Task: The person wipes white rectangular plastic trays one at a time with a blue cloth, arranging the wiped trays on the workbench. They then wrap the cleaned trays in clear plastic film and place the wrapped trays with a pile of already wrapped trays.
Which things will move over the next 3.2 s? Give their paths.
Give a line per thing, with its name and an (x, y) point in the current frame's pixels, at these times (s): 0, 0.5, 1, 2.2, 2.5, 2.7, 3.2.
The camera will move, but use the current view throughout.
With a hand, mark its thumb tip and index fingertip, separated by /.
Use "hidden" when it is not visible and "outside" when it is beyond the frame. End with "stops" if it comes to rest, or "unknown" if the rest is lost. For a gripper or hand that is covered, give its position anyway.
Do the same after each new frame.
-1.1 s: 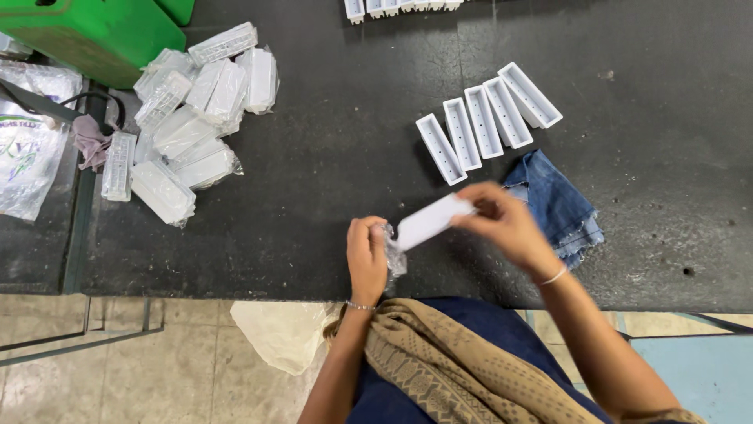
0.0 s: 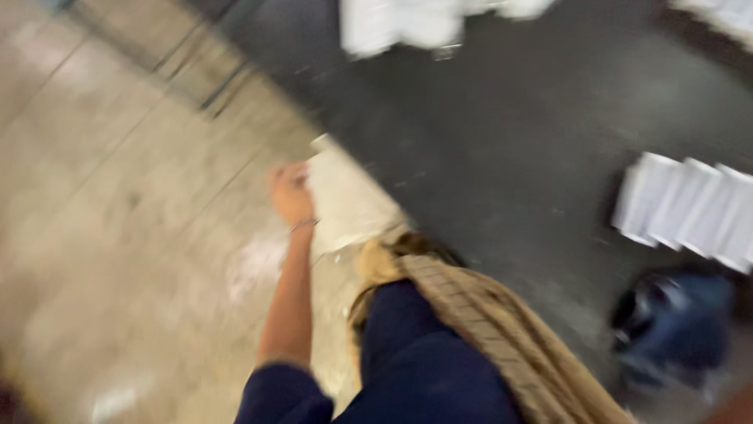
film-wrapped white tray: (368, 24) (368, 24) (368, 24) (445, 126) (505, 205) (532, 225) (543, 226)
left hand: (302, 181)/(304, 166) (379, 182)/(383, 177) (439, 177)/(444, 174) (319, 144)/(313, 131) (490, 210)/(501, 170) (518, 234)/(536, 197) (531, 236)/(538, 203)

